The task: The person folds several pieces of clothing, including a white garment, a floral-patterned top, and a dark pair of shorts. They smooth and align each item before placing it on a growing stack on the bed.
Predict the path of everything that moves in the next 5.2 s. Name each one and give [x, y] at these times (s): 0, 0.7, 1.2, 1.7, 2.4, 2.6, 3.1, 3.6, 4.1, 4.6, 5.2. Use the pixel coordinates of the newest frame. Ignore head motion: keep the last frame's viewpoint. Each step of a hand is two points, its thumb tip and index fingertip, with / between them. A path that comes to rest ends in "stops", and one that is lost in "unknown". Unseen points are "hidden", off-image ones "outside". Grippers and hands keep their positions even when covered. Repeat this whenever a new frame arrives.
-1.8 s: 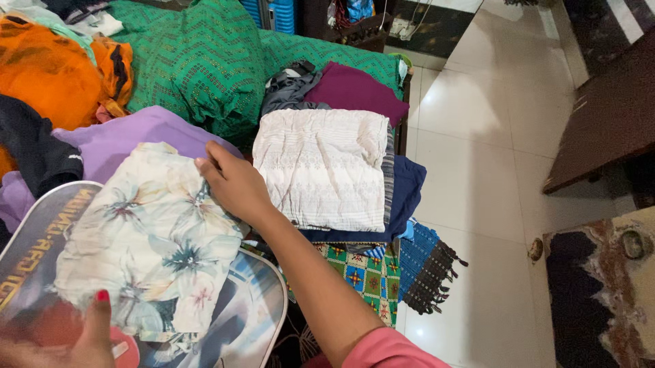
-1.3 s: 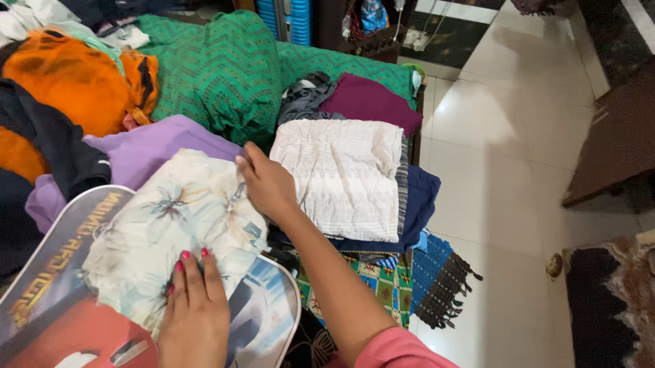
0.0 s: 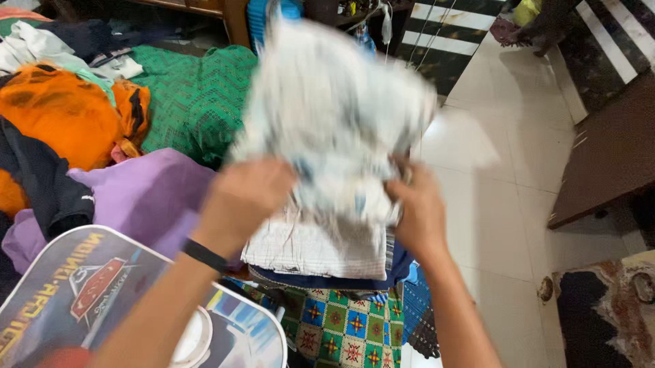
folded white floral-print garment: [333, 128] [324, 199] [323, 210] [332, 211] stops
left hand: [281, 186]/[288, 175] [269, 210]/[255, 196] [273, 171]/[273, 180] [329, 190]/[329, 166] [334, 202]/[332, 177] [334, 212]/[331, 178] [313, 190]/[286, 173] [332, 199]/[324, 177] [326, 201]/[316, 174] [324, 193]/[291, 170] [324, 201]/[314, 175]
right hand: [382, 213]/[388, 195] [384, 186]/[397, 186] [390, 158]/[399, 163] [346, 177]/[352, 152] [338, 192]/[355, 182] [324, 186]/[342, 169] [335, 183]/[353, 177] [332, 189]/[349, 179] [336, 176]/[359, 162] [332, 190]/[347, 180] [332, 191]/[347, 178]

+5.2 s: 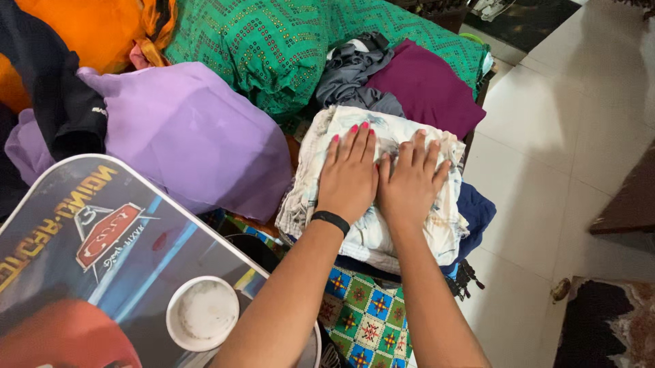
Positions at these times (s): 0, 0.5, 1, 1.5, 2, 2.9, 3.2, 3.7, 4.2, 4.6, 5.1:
left hand: [376, 167]/[371, 133] [373, 167]/[369, 132] [367, 152]/[336, 126] [361, 150]/[332, 126] [364, 152]/[332, 127] [365, 152]/[334, 126] [365, 152]/[338, 121] [351, 168]/[322, 126] [232, 160]/[253, 146] [182, 164]/[250, 145] [179, 129]/[177, 108]
right hand: [387, 157]/[408, 144] [374, 143]/[400, 125] [376, 148]/[398, 132] [383, 142]/[403, 131] [386, 152]/[413, 135] [387, 152]/[413, 136] [387, 152]/[411, 134] [329, 160]/[328, 139] [237, 203]/[244, 177] [219, 175]/[224, 155] [202, 149]/[218, 133]

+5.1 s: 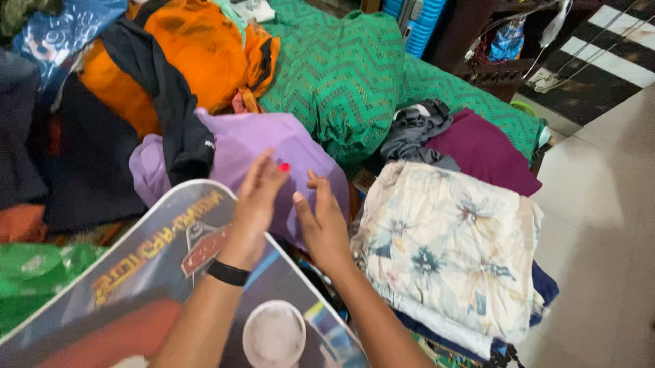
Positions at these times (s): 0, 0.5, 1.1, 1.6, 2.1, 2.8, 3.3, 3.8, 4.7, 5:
black shorts with grey pockets and white logo: [169, 97] [153, 99] [137, 100] [112, 117] [143, 124] [144, 138] [138, 142] [147, 127] [128, 150] [128, 146]
left hand: [276, 175]/[272, 156] [187, 165]/[163, 155] [140, 158]/[149, 162] [120, 138]/[123, 128] [110, 128]/[130, 132] [145, 155]/[148, 143] [108, 112]/[140, 121] [136, 129]/[145, 116] [56, 117]/[9, 121] [79, 120]/[63, 114]
right hand: [297, 196]/[308, 182] [242, 171]/[262, 141] [164, 140]/[174, 134] [142, 122]/[161, 132] [175, 131]/[180, 123] [173, 104]/[184, 116] [173, 132]/[178, 122] [191, 107]/[197, 107] [112, 155]/[138, 108] [166, 132]/[162, 102]

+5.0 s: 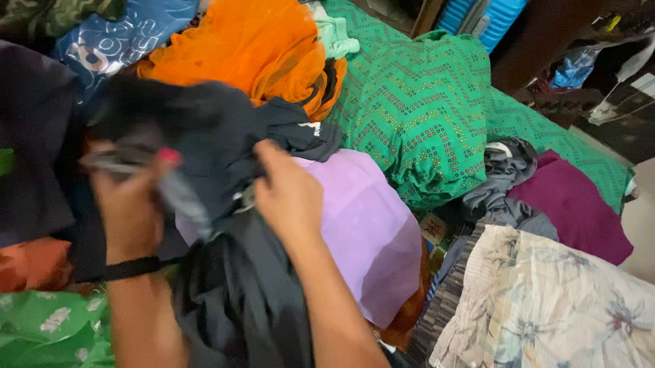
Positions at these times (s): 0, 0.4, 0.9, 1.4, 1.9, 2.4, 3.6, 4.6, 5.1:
black shorts with grey pockets and white logo: [220, 199] [247, 197] [236, 170] [250, 156] [244, 166] [258, 167] [259, 168] [246, 181] [264, 182]
left hand: [161, 157]/[142, 146] [260, 179]/[225, 128] [224, 171]/[174, 131] [257, 193]/[256, 163] [195, 169]/[190, 144] [239, 188]/[235, 137] [162, 147]/[169, 157] [121, 185]/[116, 177] [212, 184]/[201, 168]
right hand: [259, 181]/[261, 145] [260, 161]/[287, 164] [298, 162]/[307, 144] [250, 171]/[302, 141] [267, 164]/[284, 132] [292, 148]/[327, 136] [332, 155]/[362, 130] [346, 156]/[367, 131] [347, 142]/[373, 136]

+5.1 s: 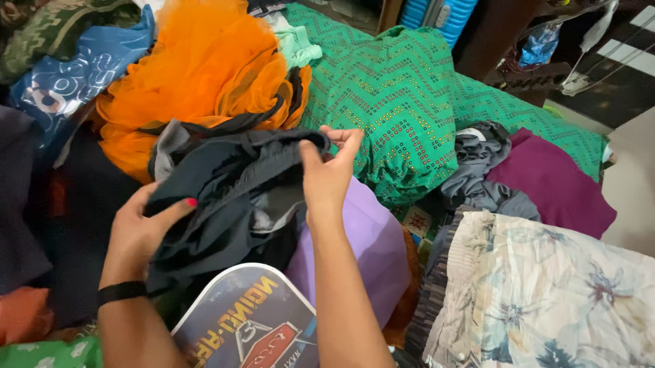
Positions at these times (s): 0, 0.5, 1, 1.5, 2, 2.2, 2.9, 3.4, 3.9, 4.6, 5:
black shorts with grey pockets and white logo: [230, 199] [197, 198] [224, 186] [239, 187] [216, 198] [216, 200] [201, 192] [199, 198] [195, 202] [213, 197] [217, 212]
left hand: [180, 208]/[169, 194] [85, 186]/[92, 164] [166, 181]/[164, 134] [215, 191]/[209, 169] [171, 174]/[158, 160] [169, 183]/[164, 165] [130, 173]/[115, 162] [83, 193]/[114, 166] [89, 187]/[110, 152] [140, 198]/[106, 155] [132, 220]/[126, 207]
right hand: [306, 148]/[331, 139] [300, 153]/[317, 145] [274, 164]/[310, 133] [266, 170]/[297, 131] [265, 171]/[292, 134] [269, 168]/[302, 130] [254, 186]/[284, 140] [281, 162]/[300, 149] [283, 151]/[299, 144] [290, 141]/[306, 145] [317, 148]/[334, 151]

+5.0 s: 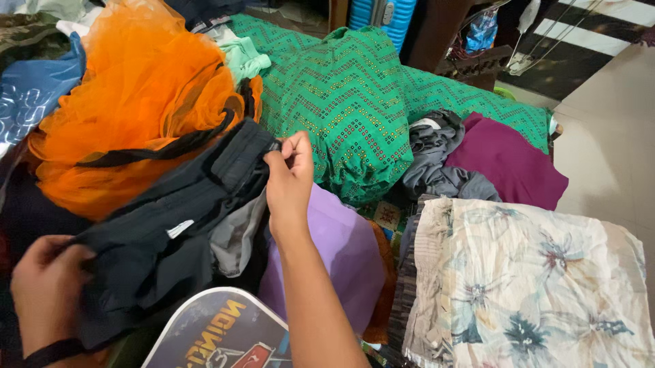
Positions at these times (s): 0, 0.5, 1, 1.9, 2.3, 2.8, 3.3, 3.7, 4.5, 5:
black shorts with grey pockets and white logo: [174, 235] [162, 229] [167, 223] [170, 163] [189, 176] [201, 181] [175, 183] [167, 200] [169, 196] [22, 262]
left hand: [83, 258]/[75, 245] [84, 241]/[68, 232] [106, 224]/[93, 235] [128, 189]/[126, 173] [181, 200]/[158, 169] [173, 198]/[157, 181] [118, 197]/[99, 201] [131, 238]/[120, 228] [172, 237]/[154, 211] outside
right hand: [267, 154]/[284, 155] [248, 148]/[278, 147] [248, 150]/[276, 136] [161, 236]/[139, 204] [147, 204]/[206, 174] [219, 159]/[228, 142] [177, 164]/[192, 151] [138, 198]/[172, 164] [132, 203]/[151, 170] [73, 332]/[40, 289]

